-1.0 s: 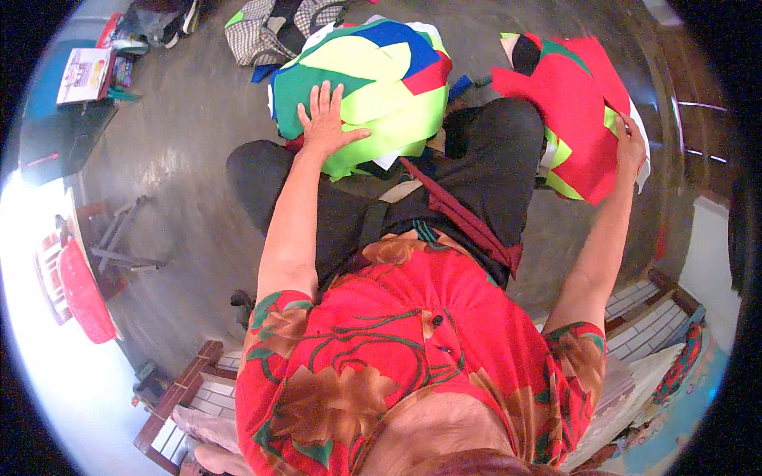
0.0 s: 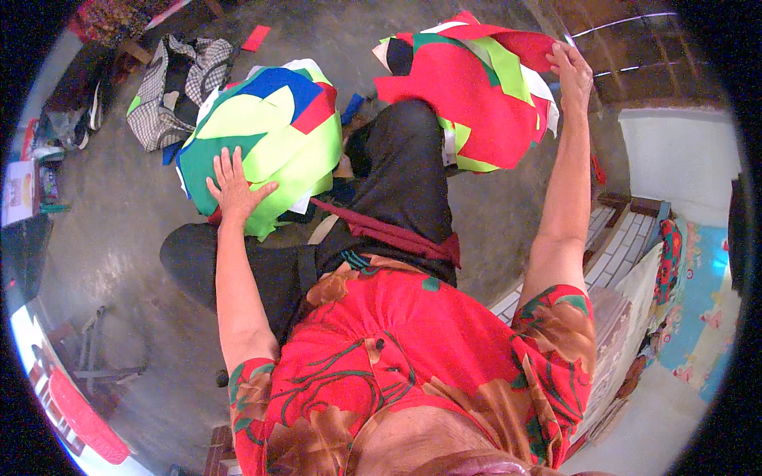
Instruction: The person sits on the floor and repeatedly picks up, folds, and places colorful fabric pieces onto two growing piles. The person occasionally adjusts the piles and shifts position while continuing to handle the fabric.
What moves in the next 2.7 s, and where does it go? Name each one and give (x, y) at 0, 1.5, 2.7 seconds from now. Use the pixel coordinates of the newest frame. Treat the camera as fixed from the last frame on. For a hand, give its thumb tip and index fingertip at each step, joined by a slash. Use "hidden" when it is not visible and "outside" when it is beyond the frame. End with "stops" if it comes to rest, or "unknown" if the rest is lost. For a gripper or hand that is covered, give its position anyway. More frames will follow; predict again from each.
red fabric strip: (514, 43) (230, 58) (263, 78)
right hand: (552, 45)/(552, 41) (231, 2)/outside (284, 67)/(293, 64)

